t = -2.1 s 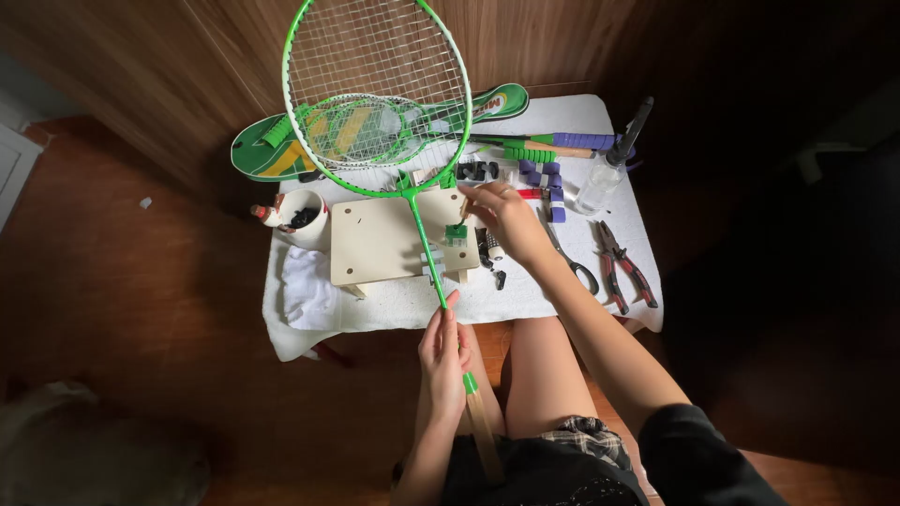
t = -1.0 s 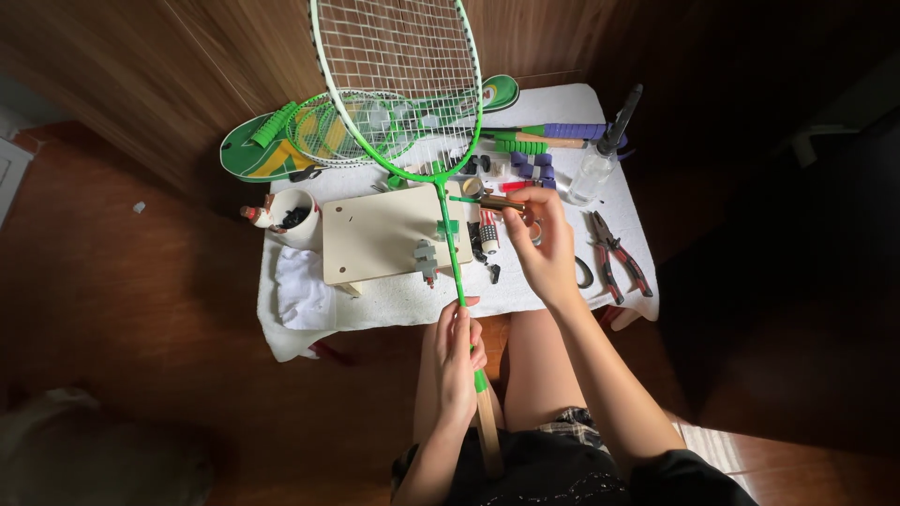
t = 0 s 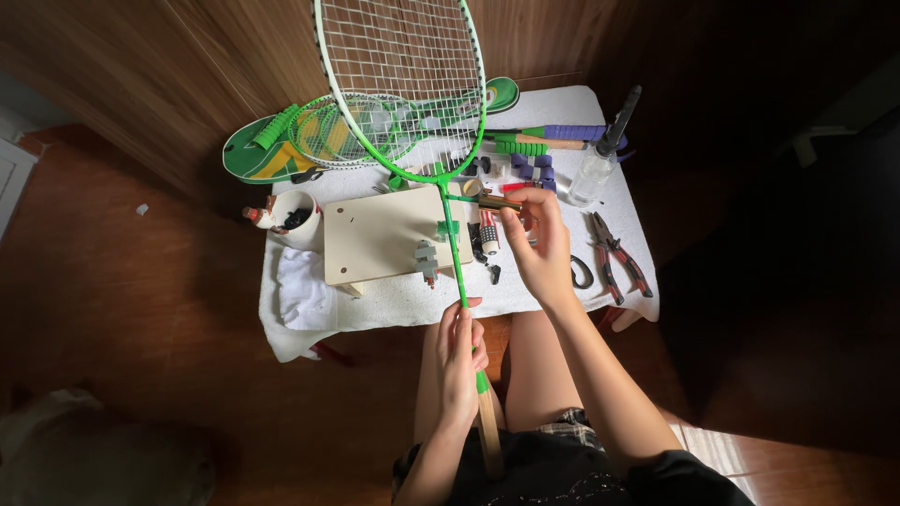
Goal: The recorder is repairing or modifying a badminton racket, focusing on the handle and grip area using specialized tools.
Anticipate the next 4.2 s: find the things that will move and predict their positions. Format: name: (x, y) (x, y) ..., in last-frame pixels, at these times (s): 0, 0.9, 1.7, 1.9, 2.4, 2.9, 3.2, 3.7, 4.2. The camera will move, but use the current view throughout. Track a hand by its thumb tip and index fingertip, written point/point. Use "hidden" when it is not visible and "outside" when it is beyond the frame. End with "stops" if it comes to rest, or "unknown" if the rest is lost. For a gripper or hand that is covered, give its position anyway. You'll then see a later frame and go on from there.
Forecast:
small green polish brush with gold cap: (489, 202) (492, 201) (501, 223) (499, 228) (484, 231) (504, 219) (478, 230) stops
left hand: (465, 315)/(479, 303) (464, 315)/(478, 303) (463, 311)/(472, 306) (462, 311)/(465, 311) stops
right hand: (505, 213)/(513, 200) (502, 213)/(512, 200) (518, 231)/(519, 216) (510, 240)/(519, 225) (501, 251)/(502, 240) (515, 235)/(517, 217) (492, 243)/(496, 224) stops

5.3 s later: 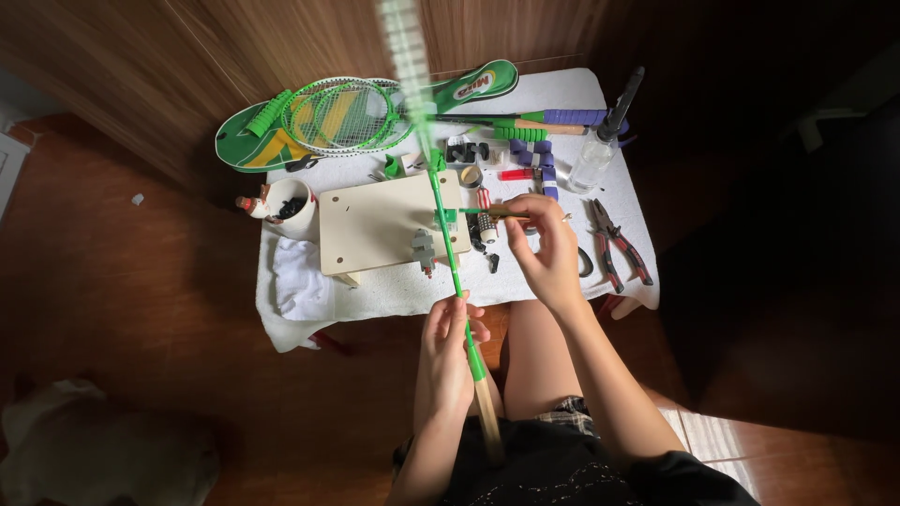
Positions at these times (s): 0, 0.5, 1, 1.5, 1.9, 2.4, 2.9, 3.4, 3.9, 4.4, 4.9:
small green polish brush with gold cap: (496, 212) (477, 220) (477, 223) (482, 221) (486, 221) (481, 216) (486, 213) (487, 214) (479, 225) (520, 208) (531, 202)
left hand: (458, 302)/(470, 297) (456, 301)/(470, 296) (461, 302)/(472, 299) (465, 303)/(469, 304) (465, 304)/(467, 304) (464, 303)/(471, 305) (464, 302)/(472, 306) (462, 305)/(474, 302) (464, 306)/(475, 302) (480, 321)/(484, 315) (457, 311)/(477, 303)
right hand: (508, 222)/(516, 207) (486, 234)/(487, 220) (487, 236)/(488, 222) (493, 239)/(491, 224) (496, 238)/(494, 221) (493, 229)/(494, 212) (493, 228)/(494, 212) (498, 226)/(498, 211) (490, 236)/(489, 221) (525, 219)/(532, 205) (546, 209)/(542, 195)

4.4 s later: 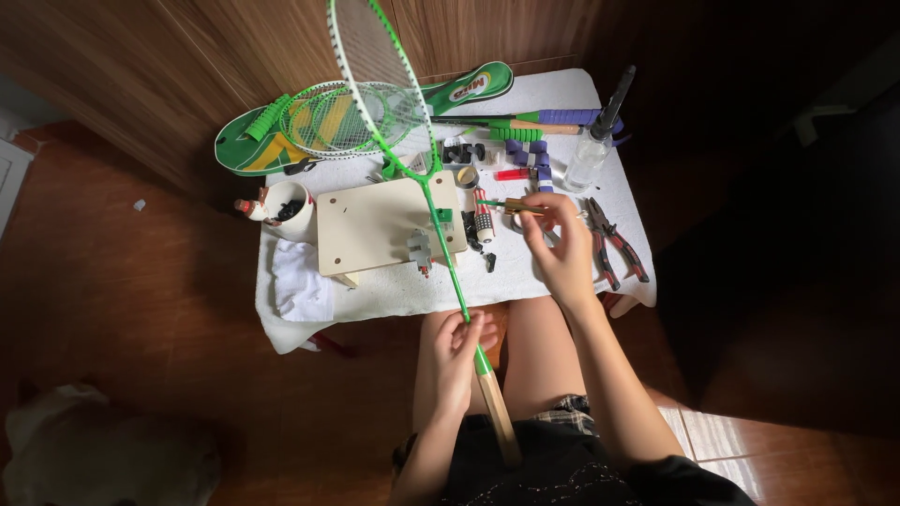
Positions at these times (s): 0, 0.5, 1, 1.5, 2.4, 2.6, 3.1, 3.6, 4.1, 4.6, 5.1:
green and white badminton racket with bare wooden handle: (423, 183) (416, 164) (434, 160) stops
small green polish brush with gold cap: (516, 207) (527, 201) (478, 200) stops
left hand: (478, 320)/(482, 314) (454, 310)/(474, 302) (467, 315)/(486, 314) stops
right hand: (521, 217)/(528, 204) (543, 207)/(538, 193) (491, 196)/(492, 193) (492, 194)/(498, 190) (488, 191)/(496, 196) (480, 196)/(498, 199) (488, 187)/(506, 190) (488, 185)/(493, 190) (488, 190)/(496, 194) (485, 188)/(495, 196) (488, 191)/(501, 200)

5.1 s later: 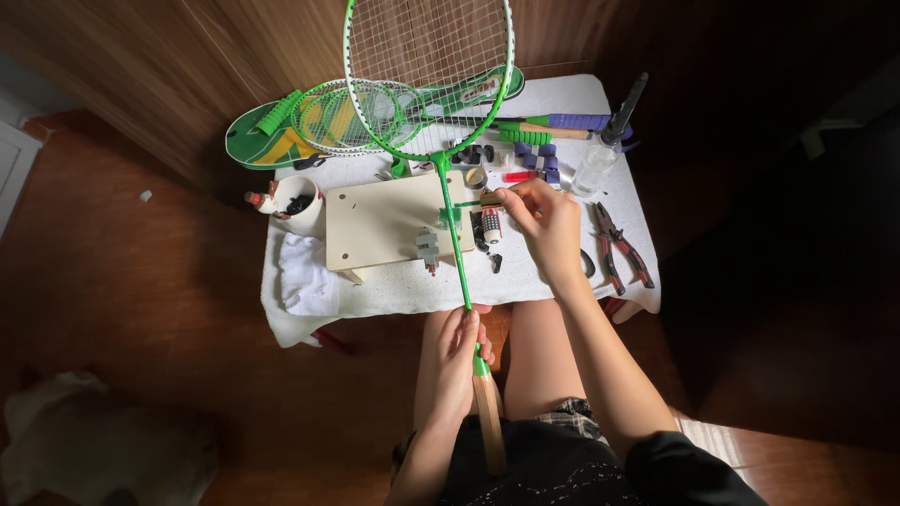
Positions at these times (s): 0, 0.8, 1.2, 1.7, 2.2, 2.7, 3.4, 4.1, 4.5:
green and white badminton racket with bare wooden handle: (440, 160) (442, 160) (425, 164) (417, 166) (417, 167) (418, 167) (423, 164) (440, 166) (441, 166)
small green polish brush with gold cap: (489, 198) (482, 194) (479, 179) (460, 189) (458, 194) (455, 206) (486, 176) (484, 190) (492, 186)
right hand: (500, 192)/(513, 201) (497, 184)/(507, 196) (491, 176)/(491, 156) (458, 195)/(447, 164) (455, 198)/(444, 167) (449, 214)/(434, 185) (496, 181)/(495, 158) (496, 203)/(499, 182) (501, 199)/(505, 179)

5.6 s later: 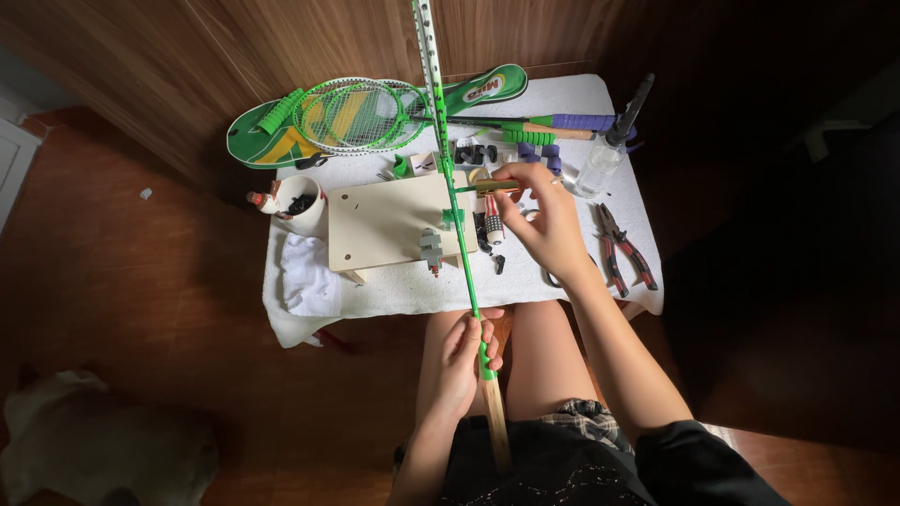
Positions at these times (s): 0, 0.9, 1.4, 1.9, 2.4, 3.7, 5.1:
small green polish brush with gold cap: (488, 186) (490, 176) (482, 182) (491, 188) (486, 192) (482, 196) (490, 227)
right hand: (499, 198)/(504, 177) (495, 188)/(502, 165) (493, 192)/(499, 167) (495, 202)/(500, 180) (495, 202)/(499, 182) (486, 206)/(487, 187) (495, 240)/(496, 222)

